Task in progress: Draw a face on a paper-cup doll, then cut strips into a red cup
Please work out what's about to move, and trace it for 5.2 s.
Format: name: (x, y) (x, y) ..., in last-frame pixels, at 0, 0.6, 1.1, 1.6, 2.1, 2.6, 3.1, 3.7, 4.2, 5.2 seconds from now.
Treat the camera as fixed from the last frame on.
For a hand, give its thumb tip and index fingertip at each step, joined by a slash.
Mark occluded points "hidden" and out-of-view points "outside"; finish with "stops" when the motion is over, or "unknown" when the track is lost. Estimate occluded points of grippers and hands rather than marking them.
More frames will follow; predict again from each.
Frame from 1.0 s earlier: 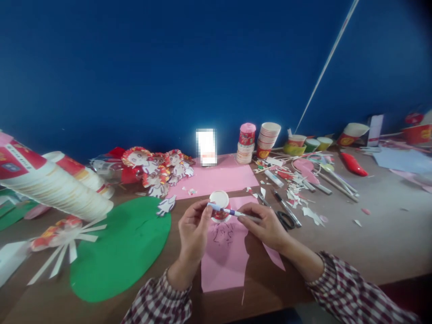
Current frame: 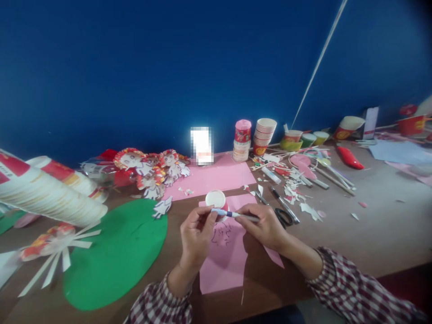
white and blue marker: (234, 214) (234, 214) (245, 215) (247, 211) (248, 207) (250, 203) (253, 213) (277, 175) (261, 183) (239, 209)
light blue marker cap: (218, 212) (214, 210) (227, 219) (239, 227) (247, 234) (242, 232) (234, 226) (230, 215) (225, 220) (213, 211)
left hand: (217, 212)/(214, 210) (210, 210)/(207, 206) (235, 234)/(238, 224) (238, 233)/(237, 224) (242, 236)/(245, 231) (238, 231)/(238, 226) (230, 229)/(234, 223) (233, 229)/(233, 219) (229, 227)/(225, 215) (212, 214)/(214, 210)
right hand: (237, 217)/(236, 218) (238, 216)/(238, 219) (238, 226)/(237, 217) (294, 174)/(298, 171) (305, 165)/(303, 163) (238, 221)/(236, 218) (242, 229)/(243, 221) (265, 180)/(262, 176) (263, 186)/(257, 181) (247, 212)/(240, 206)

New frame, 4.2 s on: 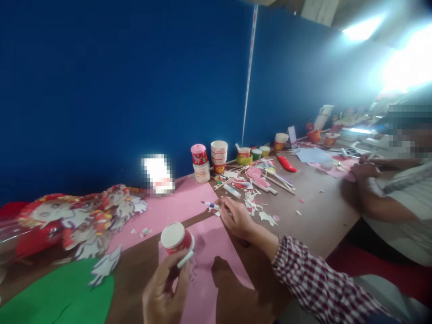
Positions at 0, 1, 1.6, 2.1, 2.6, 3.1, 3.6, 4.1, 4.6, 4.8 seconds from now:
white and blue marker: (216, 207) (198, 242) (197, 246) (198, 249) (215, 222) (230, 199) (231, 204) stops
light blue marker cap: (185, 259) (169, 254) (179, 255) (182, 257) (201, 227) hidden hidden hidden hidden hidden
red paper cup: (177, 241) (177, 241) (177, 241) (177, 241) (177, 241) (176, 243) (161, 240) (162, 242) (170, 251) (160, 244)
black-handled scissors: (237, 229) (237, 229) (237, 229) (237, 229) (237, 229) (237, 229) (235, 228) (234, 230) (199, 235) (181, 238)
left hand: (189, 267)/(185, 252) (168, 258)/(171, 250) (179, 258)/(183, 249) (182, 261)/(187, 254) (182, 268)/(177, 248) (185, 252)/(164, 231) (157, 244)/(153, 235) (155, 247)/(154, 241) (152, 257)/(164, 246) (154, 253)/(167, 239)
right hand: (221, 207)/(216, 204) (208, 242)/(199, 237) (206, 247)/(198, 242) (204, 250)/(197, 248) (217, 222)/(214, 221) (232, 201)/(229, 194) (236, 229)/(238, 227) (247, 232)/(238, 225) (195, 257)/(191, 231) (178, 257)/(173, 235)

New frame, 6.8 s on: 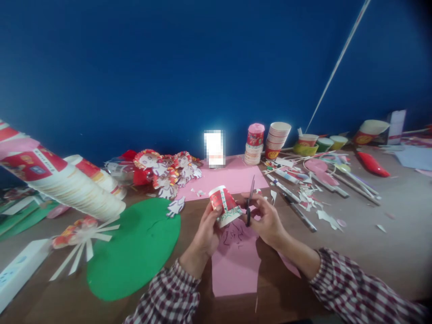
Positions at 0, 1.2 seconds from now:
red paper cup: (225, 205) (200, 194)
black-handled scissors: (250, 203) (233, 227)
left hand: (222, 205)/(224, 199) (189, 188)/(199, 184)
right hand: (242, 216)/(242, 196) (232, 244)/(227, 238)

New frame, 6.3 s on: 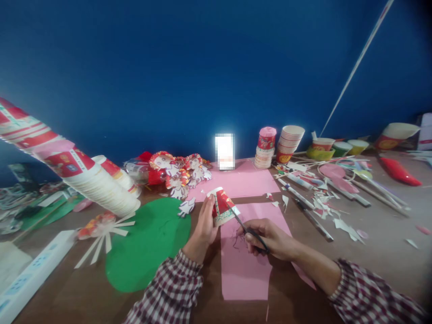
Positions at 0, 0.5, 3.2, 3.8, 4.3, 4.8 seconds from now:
red paper cup: (223, 206) (227, 209) (231, 212) stops
left hand: (213, 197)/(216, 195) (220, 199)/(223, 200) (223, 199)/(229, 204) (221, 201)/(227, 203) (223, 201)/(227, 202) (226, 202)/(229, 202)
right hand: (245, 234)/(239, 238) (246, 231)/(241, 233) (243, 230)/(240, 235) (247, 226)/(242, 235) (245, 229)/(249, 238) (243, 233)/(249, 237)

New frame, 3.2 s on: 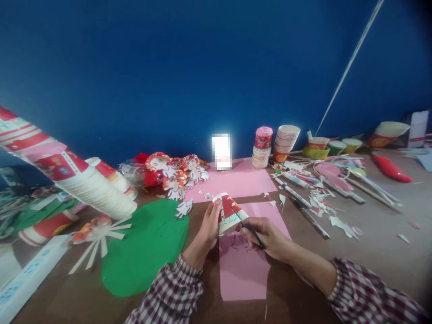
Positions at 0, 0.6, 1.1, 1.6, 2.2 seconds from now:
right hand: (240, 230)/(238, 236) (244, 226)/(240, 235) (242, 229)/(246, 238) (240, 233)/(246, 237) (240, 227)/(242, 232)

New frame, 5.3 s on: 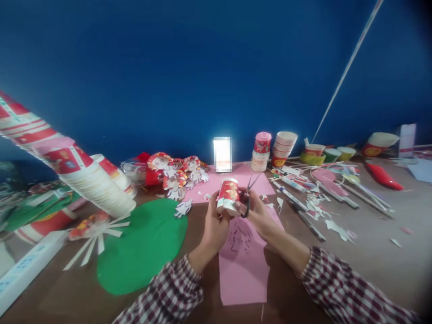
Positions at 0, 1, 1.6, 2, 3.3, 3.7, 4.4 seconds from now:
red paper cup: (229, 196) (227, 196) (229, 196) (226, 200) (210, 195) (211, 195) (214, 199)
black-handled scissors: (248, 193) (248, 199) (247, 198) (242, 203) (226, 229) stops
left hand: (231, 211)/(221, 193) (223, 207)/(216, 194) (216, 202)/(217, 193) (217, 199)/(228, 200) (205, 198)/(207, 194) (206, 198)/(210, 195) (202, 196)/(210, 195)
right hand: (234, 203)/(237, 189) (238, 210)/(240, 194) (238, 210)/(239, 200) (235, 214)/(233, 203) (227, 241)/(227, 242) stops

